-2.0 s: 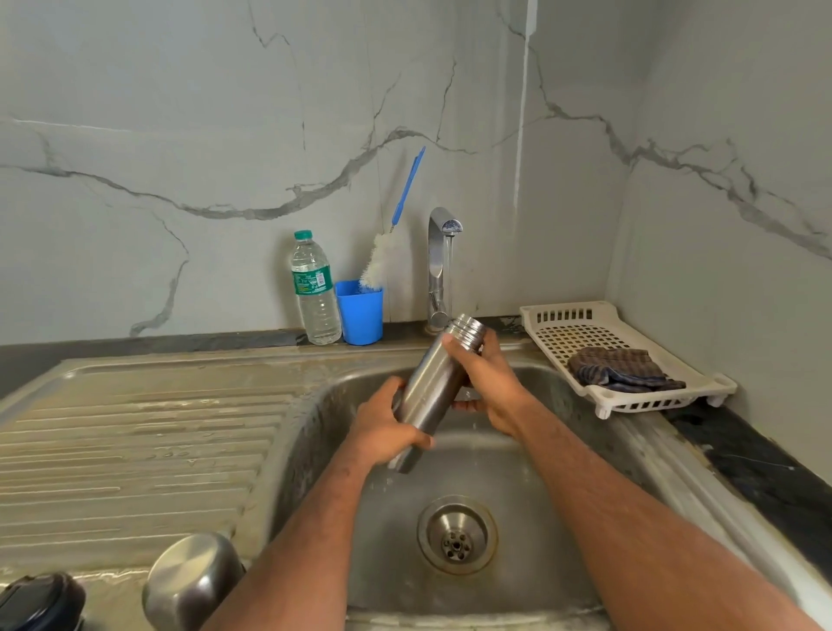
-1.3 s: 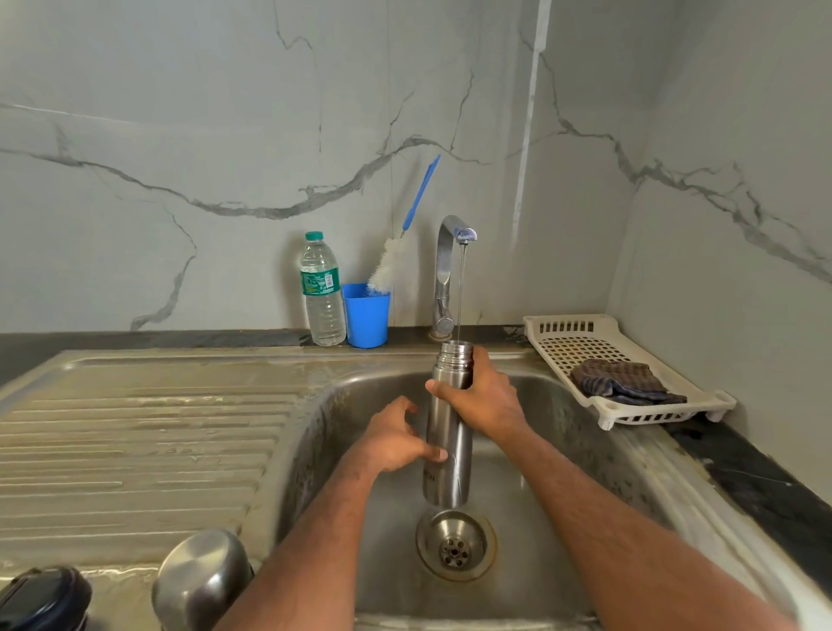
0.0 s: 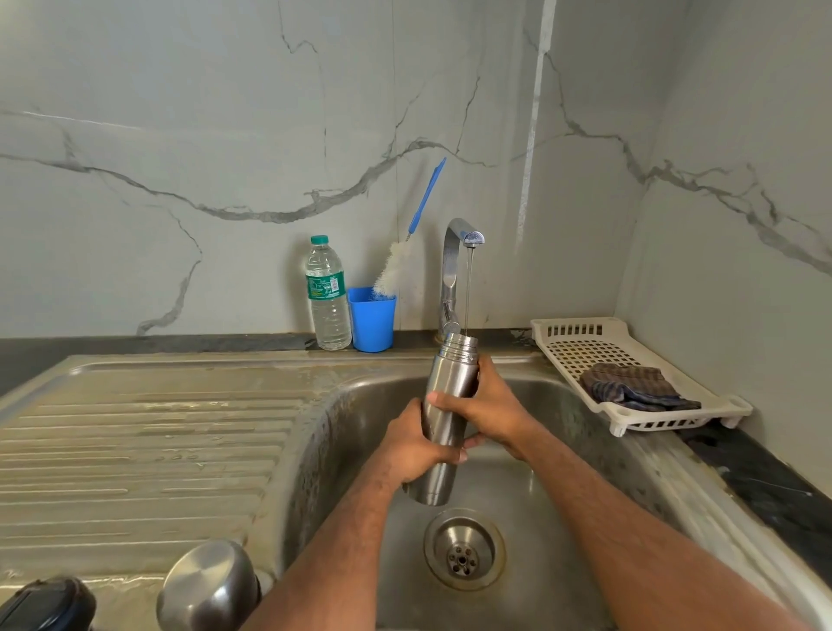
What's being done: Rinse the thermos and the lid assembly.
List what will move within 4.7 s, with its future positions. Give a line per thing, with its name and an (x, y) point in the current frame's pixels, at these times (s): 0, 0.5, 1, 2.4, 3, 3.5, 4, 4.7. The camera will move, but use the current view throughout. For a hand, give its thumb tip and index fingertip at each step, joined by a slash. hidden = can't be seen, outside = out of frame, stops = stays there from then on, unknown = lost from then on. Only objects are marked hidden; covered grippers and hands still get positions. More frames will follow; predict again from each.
stainless steel thermos body: (445, 419) (463, 410) (459, 400) (464, 400) (432, 388) (471, 397) (473, 425) (470, 417)
left hand: (466, 460)/(441, 408) (458, 465)/(415, 398) (455, 465)/(417, 407) (459, 481)/(438, 438) (407, 374)/(378, 359) (478, 356)/(439, 331) (490, 358)/(468, 333) (493, 363)/(461, 361)
right hand: (429, 396)/(457, 360) (438, 390)/(475, 350) (434, 394)/(468, 354) (451, 369)/(486, 346) (481, 387)/(483, 404) (448, 423)/(473, 381) (447, 416)/(467, 401) (451, 404)/(464, 383)

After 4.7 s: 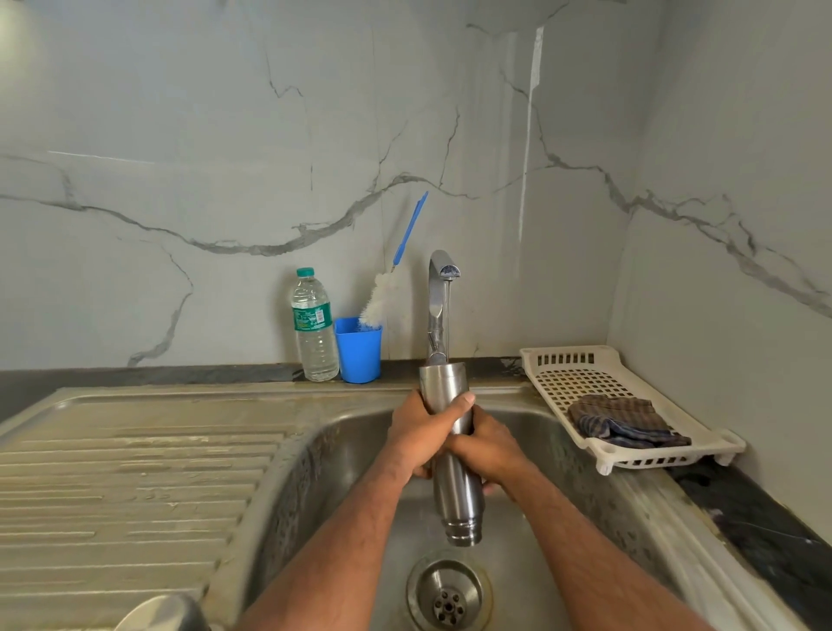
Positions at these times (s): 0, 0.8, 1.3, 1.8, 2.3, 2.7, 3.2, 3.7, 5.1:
stainless steel thermos body: (452, 453) (406, 405) (393, 403) (286, 380) (156, 345) (173, 346) stops
black thermos stopper: outside outside outside outside outside outside outside outside (329, 428)
left hand: (474, 397)/(445, 393) (385, 378)/(384, 392) (418, 383)/(378, 369) (318, 352)/(269, 329) (186, 329)/(139, 310) (200, 332)/(160, 312) (197, 354)/(159, 325) (195, 363)/(154, 329) (256, 424)/(248, 450)
right hand: (432, 440)/(447, 416) (444, 403)/(459, 398) (429, 450)/(430, 445) (389, 452)/(389, 455) (274, 433)/(280, 429) (251, 418)/(258, 416) (272, 424)/(279, 420) (253, 428)/(261, 424) (307, 460)/(328, 429)

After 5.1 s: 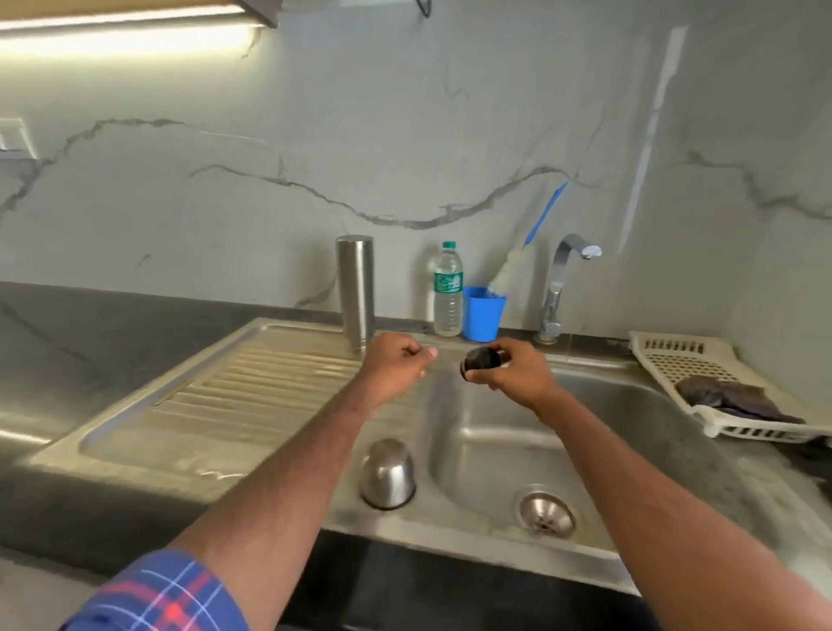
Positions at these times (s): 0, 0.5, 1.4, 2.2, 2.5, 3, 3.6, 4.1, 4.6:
black thermos stopper: (481, 362) (569, 373) (556, 373) (554, 372) (555, 374) (562, 371) (562, 378) (556, 382) (565, 370)
left hand: (431, 350)/(425, 367) (554, 367)/(553, 372) (554, 375)/(559, 369) (555, 386)/(565, 365) (566, 391)/(557, 363) (567, 372)/(573, 356) (565, 371)/(571, 367) (546, 363)/(560, 380) (560, 369)/(562, 366)
right hand: (466, 380)/(480, 362) (550, 376)/(563, 362) (564, 362)/(556, 365) (557, 362)/(553, 383) (559, 370)/(560, 381) (575, 350)/(563, 363) (566, 359)/(563, 370) (556, 380)/(548, 365) (569, 360)/(559, 353)

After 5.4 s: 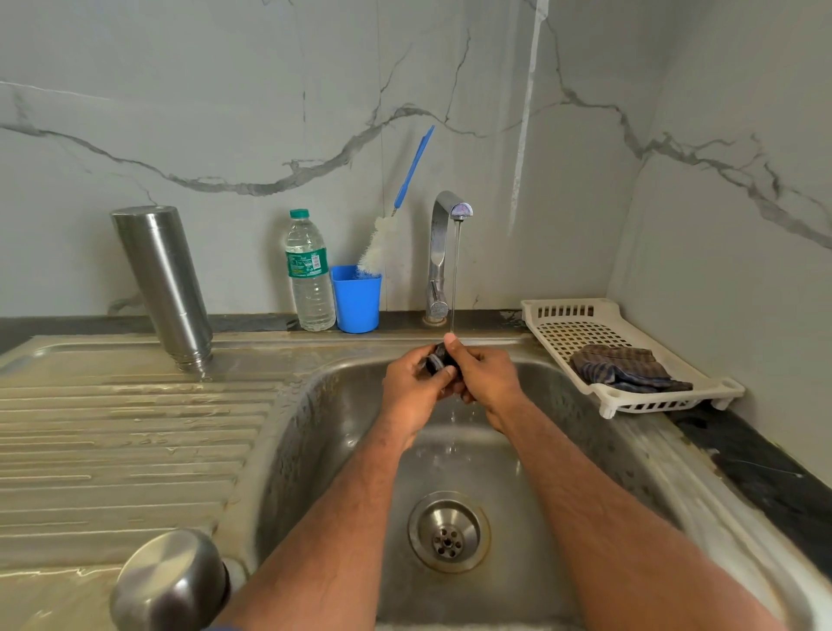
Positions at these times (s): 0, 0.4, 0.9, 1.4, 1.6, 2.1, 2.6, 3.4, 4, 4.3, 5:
left hand: (450, 368)/(447, 347) (446, 359)/(450, 366) (455, 370)/(446, 354) (457, 388)/(455, 357) (456, 380)/(443, 349) (453, 370)/(449, 348) (445, 360)/(450, 359) (463, 373)/(457, 352) (435, 366)/(448, 357) (446, 374)/(447, 358) (440, 353)/(458, 364)
right hand: (449, 337)/(443, 360) (453, 346)/(443, 349) (465, 356)/(445, 368) (452, 356)/(441, 362) (462, 355)/(451, 358) (463, 354)/(443, 360) (450, 352)/(437, 358) (460, 340)/(453, 362) (449, 375)/(449, 349) (466, 377)/(459, 355) (460, 355)/(450, 348)

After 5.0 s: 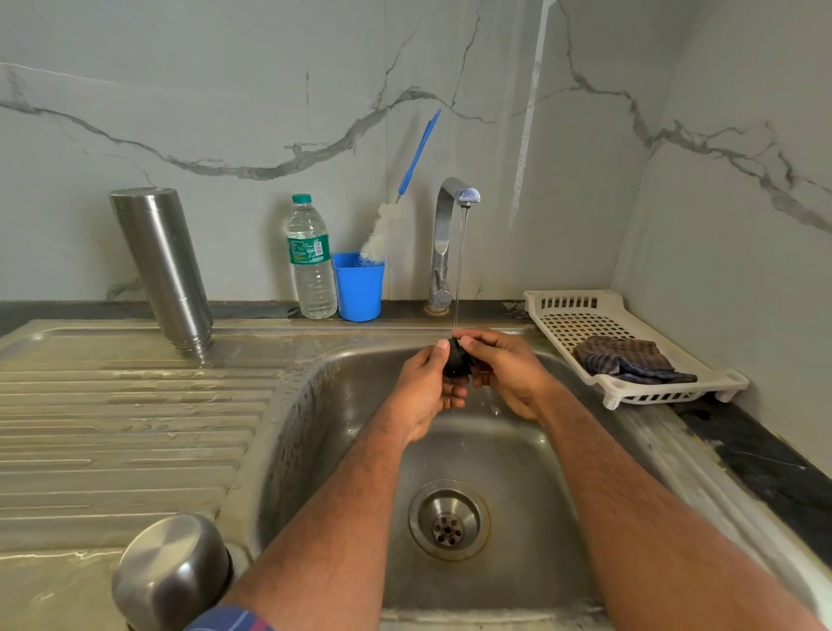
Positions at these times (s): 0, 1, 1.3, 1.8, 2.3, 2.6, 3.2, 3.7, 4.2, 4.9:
black thermos stopper: (455, 358) (455, 359) (458, 360) (452, 354) (455, 359) (456, 371) (455, 371) (460, 369) (451, 377) (340, 357)
left hand: (444, 342)/(461, 354) (443, 349)/(455, 352) (460, 358)/(463, 353) (431, 333)/(457, 364) (447, 365)/(449, 341) (444, 370)/(440, 346) (436, 375)/(443, 367) (445, 372)/(447, 357) (434, 377)/(430, 368) (241, 380)/(230, 380)
right hand: (464, 344)/(454, 337) (463, 343)/(462, 345) (462, 331)/(469, 345) (448, 359)/(448, 343) (451, 376)/(448, 348) (445, 383)/(447, 351) (449, 365)/(452, 372) (461, 359)/(454, 373) (439, 383)/(455, 362) (320, 371)/(344, 341)

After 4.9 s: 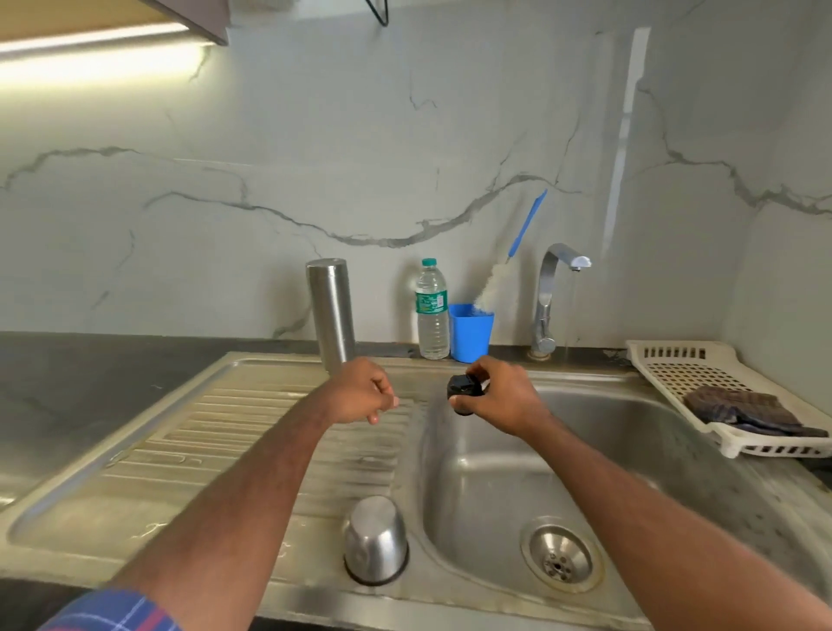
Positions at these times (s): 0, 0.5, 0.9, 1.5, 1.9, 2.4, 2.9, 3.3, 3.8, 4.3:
black thermos stopper: (464, 392) (376, 372) stops
steel cup-shaped thermos lid: (376, 539) (376, 539) (376, 539) (376, 539) (383, 502) (537, 393) (542, 388) (553, 380) (555, 380) (560, 388)
left hand: (392, 404)/(383, 404) (326, 404)/(319, 409) (329, 410)/(325, 415) (346, 466)/(341, 471) (364, 438)/(372, 451) (552, 416)/(527, 381) (557, 382)/(557, 382) (558, 383)/(560, 372) (553, 377)/(560, 376) (569, 379)/(563, 375)
right hand: (452, 402)/(468, 378) (366, 381)/(381, 359) (366, 384)/(384, 351) (367, 510)/(365, 483) (378, 534)/(379, 475) (541, 384)/(537, 379) (559, 382)/(539, 367) (574, 372)/(557, 359) (566, 377)/(557, 360) (570, 370)/(561, 360)

